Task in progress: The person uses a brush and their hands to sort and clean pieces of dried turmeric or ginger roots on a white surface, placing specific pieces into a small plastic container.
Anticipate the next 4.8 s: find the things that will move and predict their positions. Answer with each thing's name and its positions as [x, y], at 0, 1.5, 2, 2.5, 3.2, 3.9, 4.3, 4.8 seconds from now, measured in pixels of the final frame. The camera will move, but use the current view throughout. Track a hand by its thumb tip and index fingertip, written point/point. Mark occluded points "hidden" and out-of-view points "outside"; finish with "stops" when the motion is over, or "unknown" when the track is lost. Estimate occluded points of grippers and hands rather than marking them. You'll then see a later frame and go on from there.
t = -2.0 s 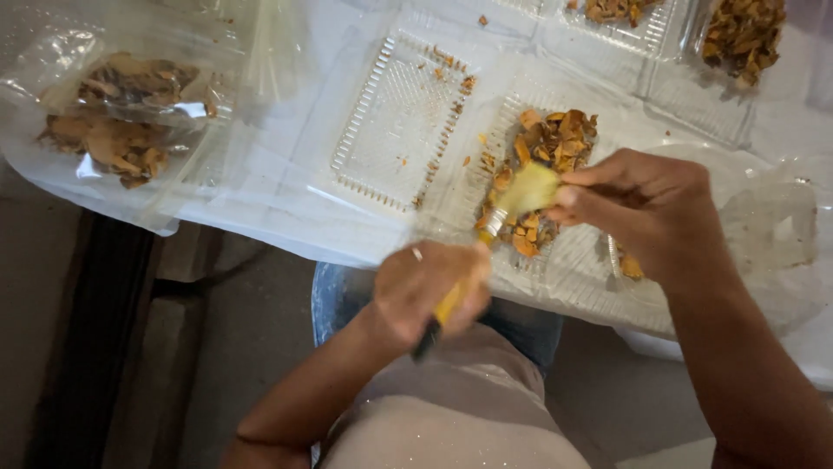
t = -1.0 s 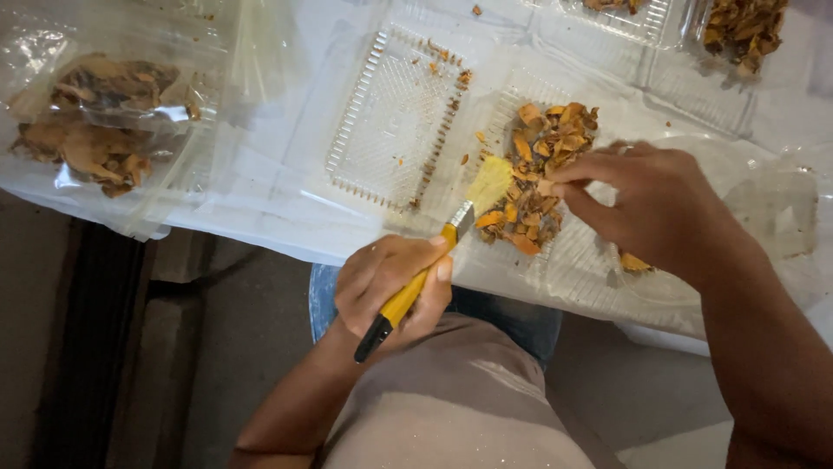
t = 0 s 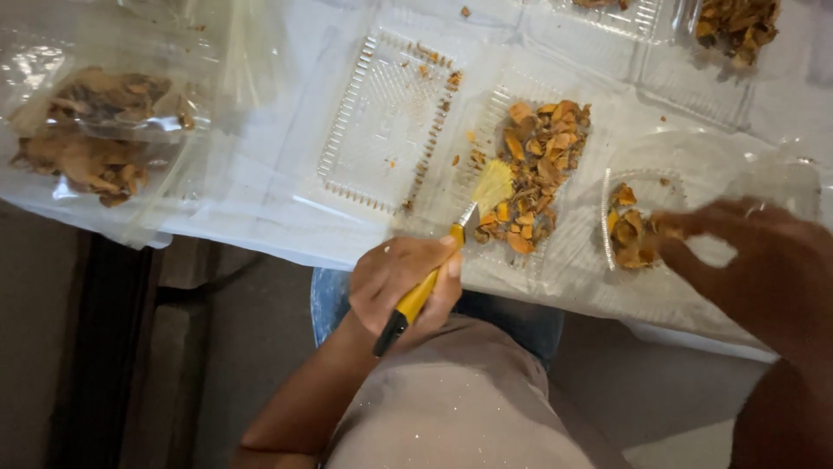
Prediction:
yellow paintbrush with black handle tip: [446, 250] [438, 239] [413, 242] [468, 243] [459, 229] [429, 234] [490, 246] [457, 242]
dried turmeric slice: hidden [519, 121] [515, 127] [545, 152] [635, 208] hidden hidden hidden
dried turmeric slice: hidden hidden hidden hidden hidden [548, 177] [571, 152] [623, 177]
left hand: [454, 262]/[448, 250] [444, 255]/[435, 241] [417, 260]/[409, 245] [466, 257]/[463, 249] [465, 238]/[456, 221] [430, 247]/[424, 231] [481, 261]/[478, 256] [431, 285]/[461, 251]
right hand: [665, 231]/[659, 208] [680, 239]/[689, 233] [521, 137]/[516, 125] [562, 165]/[553, 146] [655, 194]/[643, 191] [561, 189]/[554, 184] [575, 165]/[570, 154] [652, 190]/[637, 189]

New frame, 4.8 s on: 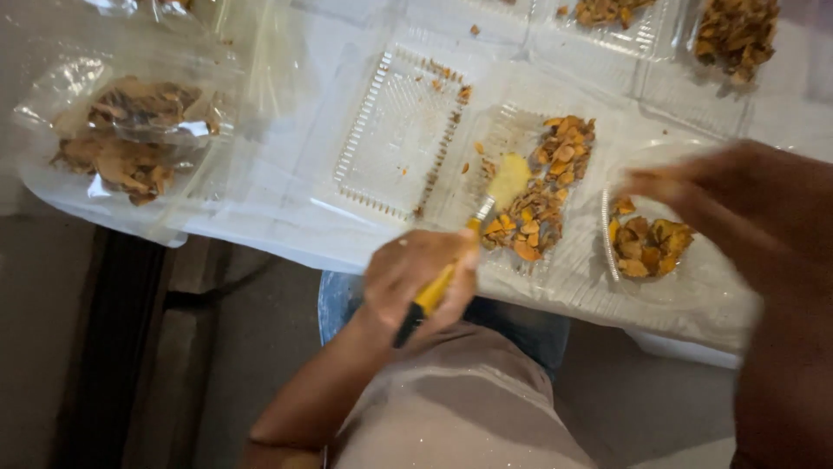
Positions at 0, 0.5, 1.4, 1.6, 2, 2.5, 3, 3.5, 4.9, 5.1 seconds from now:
yellow paintbrush with black handle tip: [465, 241] [393, 240] [507, 242] [507, 254] [439, 244] [421, 241] [485, 263] [492, 270] [481, 271] [472, 264]
dried turmeric slice: hidden hidden [571, 155] [569, 154] [678, 221] hidden hidden hidden hidden hidden
dried turmeric slice: hidden hidden hidden hidden hidden [513, 193] [548, 177] [562, 179] hidden hidden
left hand: [439, 282]/[469, 249] [398, 259]/[384, 238] [508, 259]/[510, 248] [509, 263]/[512, 252] [447, 256]/[452, 256] [428, 254]/[418, 241] [490, 278]/[489, 271] [492, 295]/[494, 277] [485, 285]/[483, 274] [476, 282]/[469, 274]
right hand: [649, 196]/[636, 195] [532, 169]/[523, 145] [578, 169]/[569, 156] [573, 173]/[569, 157] [677, 214]/[679, 193] [514, 194]/[511, 191] [557, 185]/[557, 178] [573, 186]/[574, 179] [549, 199]/[554, 182] [548, 197]/[552, 180]

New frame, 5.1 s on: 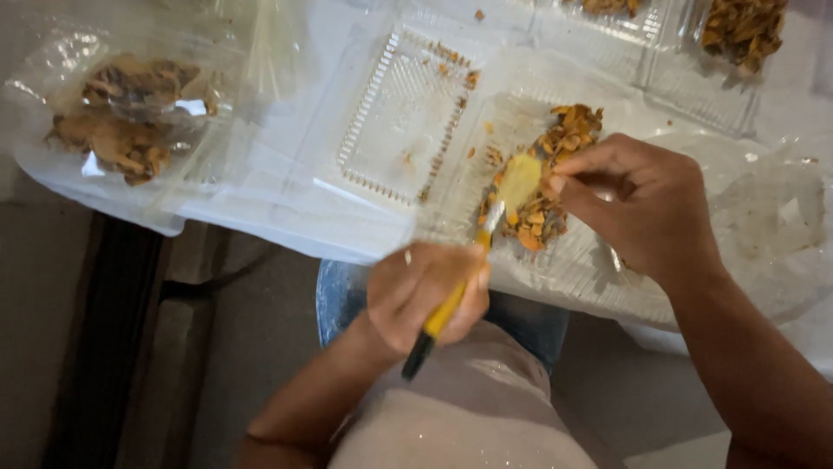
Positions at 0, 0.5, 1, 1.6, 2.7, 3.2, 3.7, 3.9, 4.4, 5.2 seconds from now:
yellow paintbrush with black handle tip: [475, 254] [415, 225] [463, 247] [438, 232] [480, 266] [447, 241] [441, 245] [450, 273] [478, 267] [427, 247]
dried turmeric slice: [548, 180] [372, 138] stops
dried turmeric slice: hidden [503, 211] [547, 186] [660, 237] hidden hidden hidden hidden hidden hidden
dried turmeric slice: hidden hidden hidden hidden [559, 183] [675, 236] hidden hidden hidden hidden
dried turmeric slice: hidden hidden hidden [530, 242] [530, 242] [530, 242] [535, 235] [542, 221] [578, 208] hidden
left hand: [479, 272]/[472, 264] [419, 237]/[409, 220] [437, 267]/[449, 250] [440, 246]/[435, 227] [483, 289]/[481, 271] [450, 258]/[443, 238] [445, 265]/[436, 246] [442, 294]/[445, 280] [474, 286]/[472, 281] [428, 261]/[423, 243]
right hand: [551, 189]/[555, 171] [510, 226]/[505, 206] [557, 193]/[539, 194] [654, 246]/[672, 235] [568, 187]/[565, 175] [678, 242]/[680, 230] [541, 248]/[538, 246] [566, 230]/[553, 222] [601, 221]/[594, 218] [513, 240]/[508, 230]

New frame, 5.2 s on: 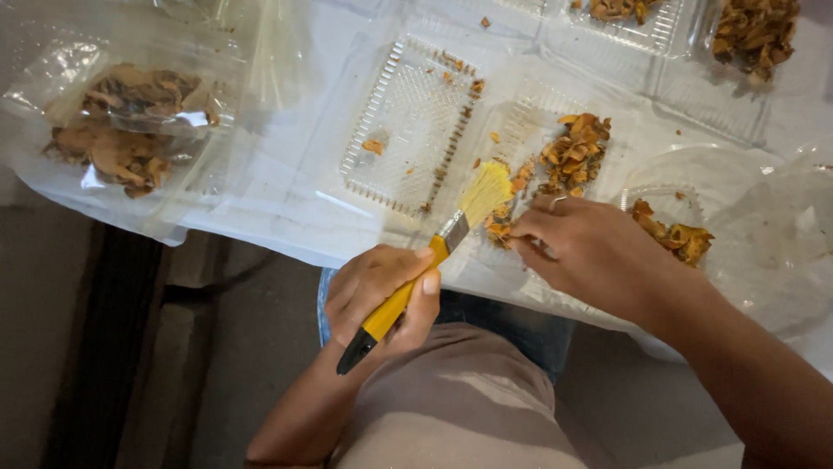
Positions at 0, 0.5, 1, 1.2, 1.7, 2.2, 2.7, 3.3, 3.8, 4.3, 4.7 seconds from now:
yellow paintbrush with black handle tip: [428, 259] [461, 282] [438, 247] [429, 252] [450, 273] [506, 282] [447, 253] [449, 271] [484, 267] [436, 249] [429, 248]
dried turmeric slice: [506, 238] [569, 205] [659, 252] hidden hidden hidden hidden hidden hidden hidden hidden
dried turmeric slice: hidden hidden hidden hidden [547, 213] [591, 201] hidden hidden hidden hidden hidden
dried turmeric slice: hidden hidden hidden hidden hidden hidden hidden [540, 201] [586, 201] hidden hidden
left hand: [429, 274]/[424, 255] [465, 290]/[463, 286] [437, 264]/[431, 242] [431, 269]/[426, 249] [447, 284]/[443, 283] [502, 302]/[506, 290] [448, 266]/[440, 250] [451, 283]/[448, 273] [482, 297]/[489, 276] [437, 267]/[427, 245] [431, 261]/[424, 245]
right hand: [517, 249]/[512, 238] [585, 208]/[571, 199] [659, 264]/[674, 259] [537, 253]/[538, 243] [567, 211]/[561, 207] [597, 198]/[600, 197] [591, 239]/[585, 217] [552, 205]/[545, 189] [610, 207]/[608, 205] [606, 205]/[599, 186] [533, 202]/[525, 192]

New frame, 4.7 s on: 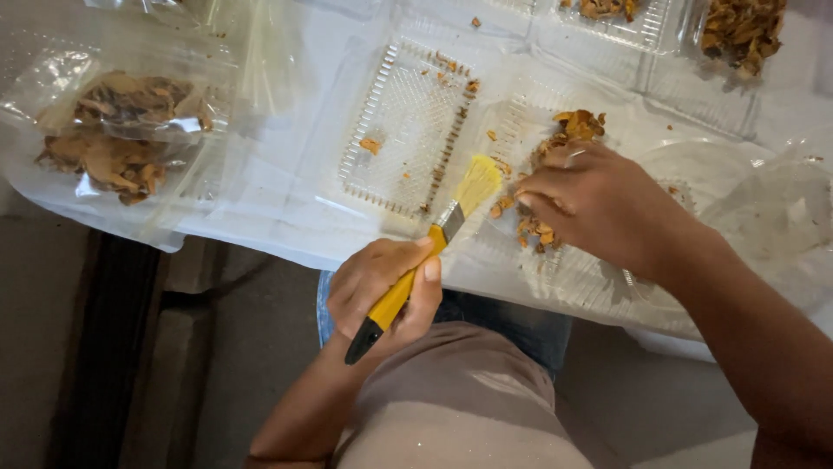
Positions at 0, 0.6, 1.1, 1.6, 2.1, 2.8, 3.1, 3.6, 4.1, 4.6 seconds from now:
yellow paintbrush with black handle tip: [427, 249] [488, 275] [461, 250] [433, 245] [443, 273] [434, 249] [434, 245] [418, 255] [492, 271] [460, 277]
dried turmeric slice: [510, 198] [565, 179] [630, 198] hidden hidden hidden hidden hidden hidden hidden
dried turmeric slice: hidden hidden hidden hidden [534, 198] [660, 246] hidden hidden hidden hidden
dried turmeric slice: hidden hidden hidden hidden hidden [498, 224] [498, 224] [510, 204] [566, 202] hidden
left hand: [429, 262]/[422, 246] [481, 289]/[473, 294] [461, 290]/[466, 263] [436, 260]/[429, 244] [436, 288]/[434, 280] [440, 265]/[428, 250] [436, 257]/[428, 244] [419, 272]/[411, 257] [479, 288]/[487, 281] [446, 290]/[457, 281]
right hand: [528, 201]/[520, 191] [571, 182]/[550, 177] [645, 198]/[628, 202] [544, 221]/[530, 187] [542, 208]/[539, 194] [669, 253]/[671, 243] [589, 245]/[593, 227] [532, 215]/[520, 200] [575, 210]/[572, 208] [622, 193]/[628, 187]

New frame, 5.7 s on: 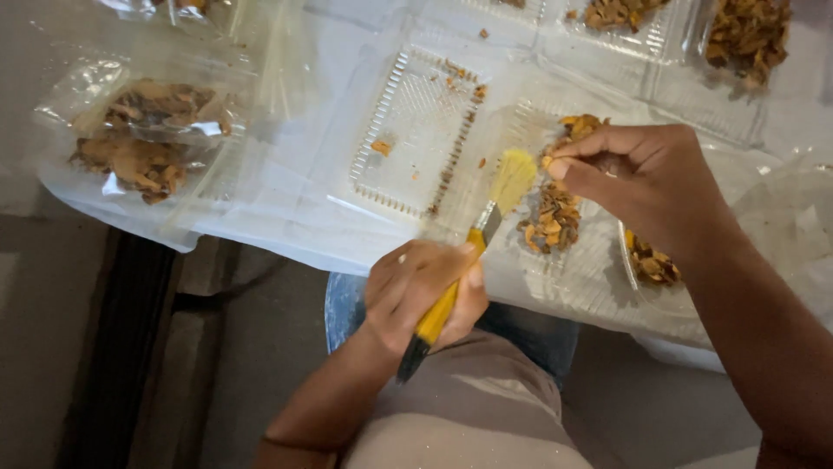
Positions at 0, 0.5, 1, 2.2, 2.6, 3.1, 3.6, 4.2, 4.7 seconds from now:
yellow paintbrush with black handle tip: [469, 253] [456, 253] [443, 258] [515, 252] [455, 235] [451, 251] [501, 268] [465, 248] [449, 247]
dried turmeric slice: [547, 162] [679, 260] hidden hidden hidden hidden hidden hidden hidden
dried turmeric slice: hidden hidden [582, 123] [598, 168] [690, 274] hidden hidden hidden hidden
long bright orange turmeric slice: hidden hidden hidden hidden [543, 173] [540, 178] [572, 168] [690, 271] [675, 283]
left hand: [480, 268]/[473, 255] [459, 265]/[451, 249] [448, 270]/[442, 255] [520, 270]/[511, 256] [460, 248]/[451, 233] [458, 264]/[448, 247] [516, 290]/[508, 281] [474, 261]/[471, 252] [457, 256]/[448, 242]
right hand: [557, 171]/[553, 157] [688, 267]/[681, 259] [609, 128]/[587, 112] [597, 177]/[602, 161] [718, 271]/[708, 262] [555, 181]/[581, 205] [570, 198]/[571, 186] [698, 278]/[704, 275] [552, 172]/[556, 169]

